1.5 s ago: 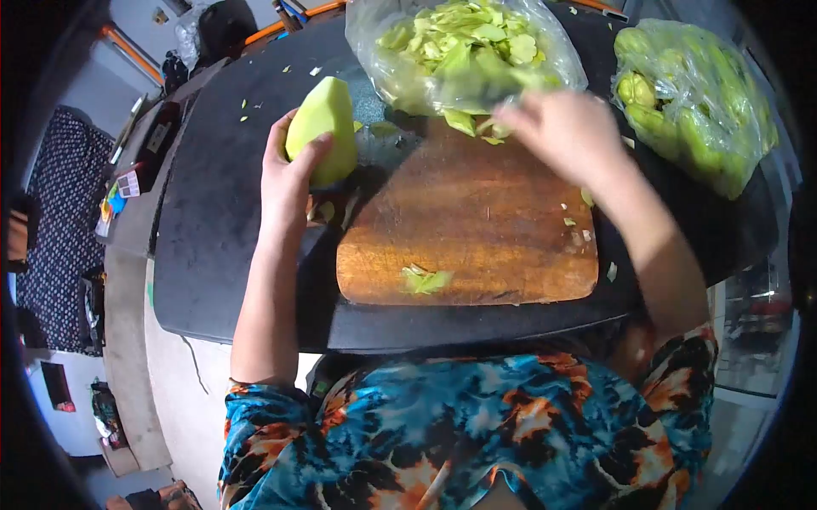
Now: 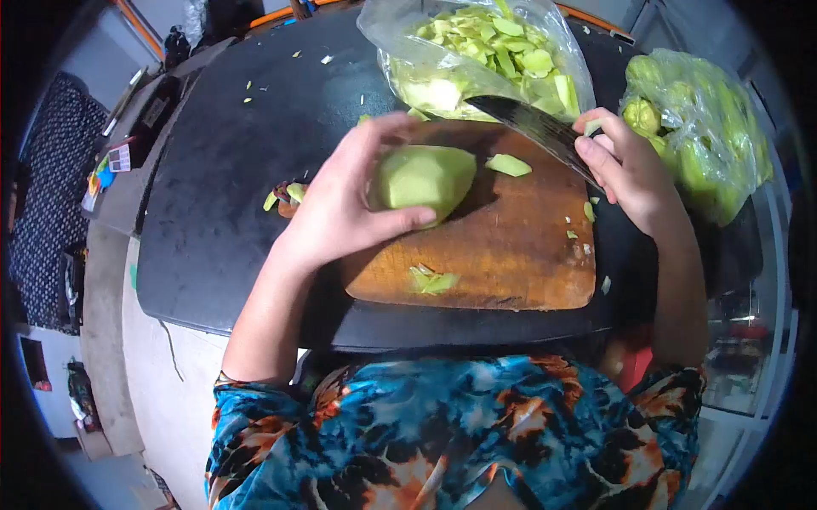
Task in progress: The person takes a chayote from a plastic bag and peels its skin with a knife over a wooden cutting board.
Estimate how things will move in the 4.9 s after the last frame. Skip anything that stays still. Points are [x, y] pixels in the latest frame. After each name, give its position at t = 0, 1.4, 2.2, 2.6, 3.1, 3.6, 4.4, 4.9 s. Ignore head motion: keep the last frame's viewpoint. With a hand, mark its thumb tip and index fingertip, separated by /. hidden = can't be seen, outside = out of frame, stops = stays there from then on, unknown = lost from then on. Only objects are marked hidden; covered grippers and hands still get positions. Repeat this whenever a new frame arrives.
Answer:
peeled green chayote: [423, 184] [473, 197] [463, 220] [463, 215] [464, 216] [465, 208] [469, 197] [466, 215]
striped cleaver knife with wooden handle: [541, 131] [478, 258] [503, 188] [497, 214] [492, 191] [515, 110] [505, 240] [497, 164]
left hand: [423, 213]/[413, 125] [473, 257]/[468, 208] [480, 252]/[435, 189] [479, 250]/[435, 184] [487, 245]/[443, 182] [478, 246]/[433, 187] [460, 240]/[431, 180] [482, 244]/[443, 182]
right hand: [579, 140]/[576, 143] [495, 321]/[530, 280] [516, 232]/[534, 229] [527, 266]/[539, 258] [516, 231]/[532, 235] [553, 147]/[549, 160] [523, 298]/[546, 288] [502, 193]/[526, 194]

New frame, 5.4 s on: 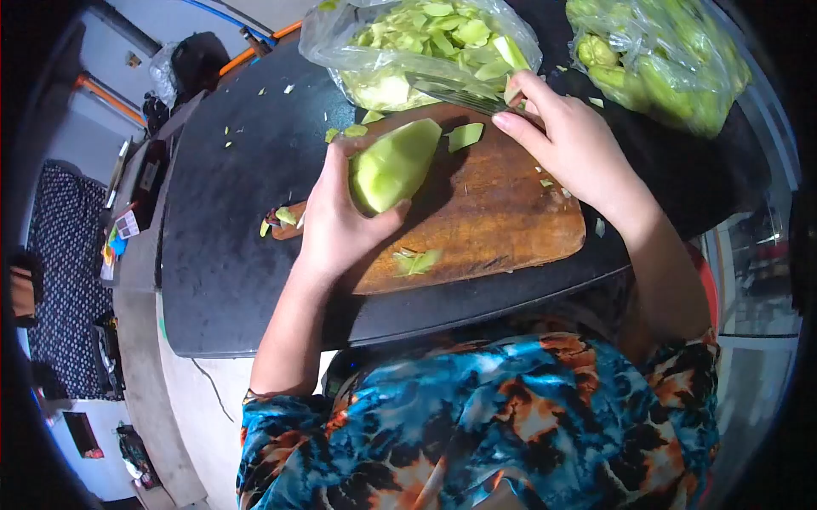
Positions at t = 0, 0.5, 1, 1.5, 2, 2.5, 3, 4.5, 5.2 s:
peeled green chayote: [394, 166] [406, 173] [373, 146] [386, 161] [384, 181] [368, 182] [374, 206] [500, 176] [495, 174]
striped cleaver knife with wooden handle: [470, 92] [478, 143] [422, 201] [401, 233] [433, 123] [425, 162] [440, 162] [528, 126] [518, 128]
left hand: [405, 200]/[370, 146] [400, 199]/[373, 142] [305, 144]/[384, 123] [329, 143]/[395, 135] [318, 138]/[381, 127] [314, 151]/[355, 125] [383, 242]/[350, 167] [478, 198]/[507, 142] [478, 198]/[504, 142]
right hand: [503, 118]/[516, 112] [524, 167]/[536, 161] [455, 251]/[484, 212] [435, 284]/[465, 239] [476, 161]/[493, 149] [480, 230]/[495, 192] [510, 180]/[499, 149] [546, 76]/[562, 97] [513, 106]/[536, 103]

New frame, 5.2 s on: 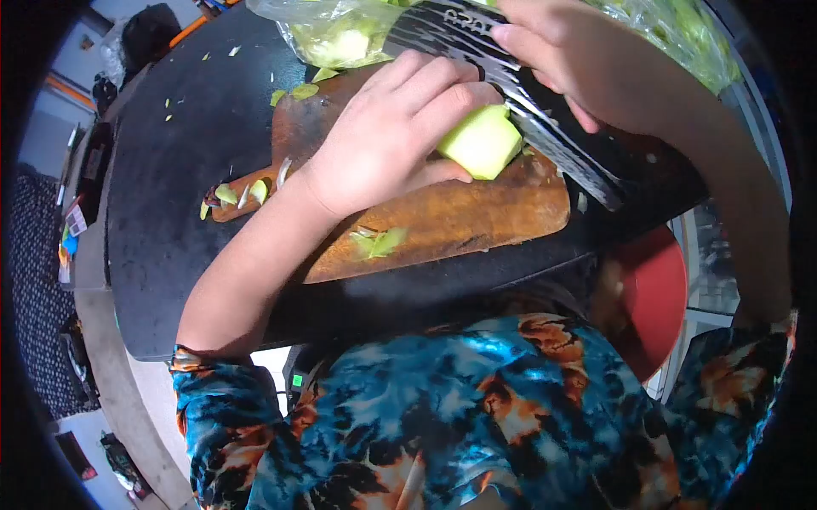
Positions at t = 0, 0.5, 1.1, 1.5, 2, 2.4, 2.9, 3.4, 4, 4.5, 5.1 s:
peeled green chayote: [480, 140] [470, 130] [462, 128] [457, 132] [422, 181] [427, 141] [451, 125] [452, 147] [425, 158] [341, 98] [342, 163]
striped cleaver knife with wooden handle: [513, 87] [519, 96] [512, 128] [522, 147] [476, 167] [418, 86] [479, 90] outside [535, 55] [350, 227] [385, 100]
left hand: [454, 167]/[496, 102] [458, 156]/[472, 71] [453, 171]/[454, 87] [456, 175]/[452, 82] [427, 168]/[397, 47] [382, 105]/outside outside [458, 193]/[452, 110] [443, 172]/[412, 129] [305, 99]/[388, 110] [319, 118]/[357, 109]
right hand: [512, 59]/[537, 60] [502, 50]/[526, 45] [427, 50]/[422, 54] [427, 59]/[415, 54] [510, 187]/[511, 137] [494, 122]/[491, 78] [497, 113]/[514, 102] [654, 1]/outside [585, 168]/[594, 167] [405, 313]/[459, 247] [426, 164]/[483, 142]

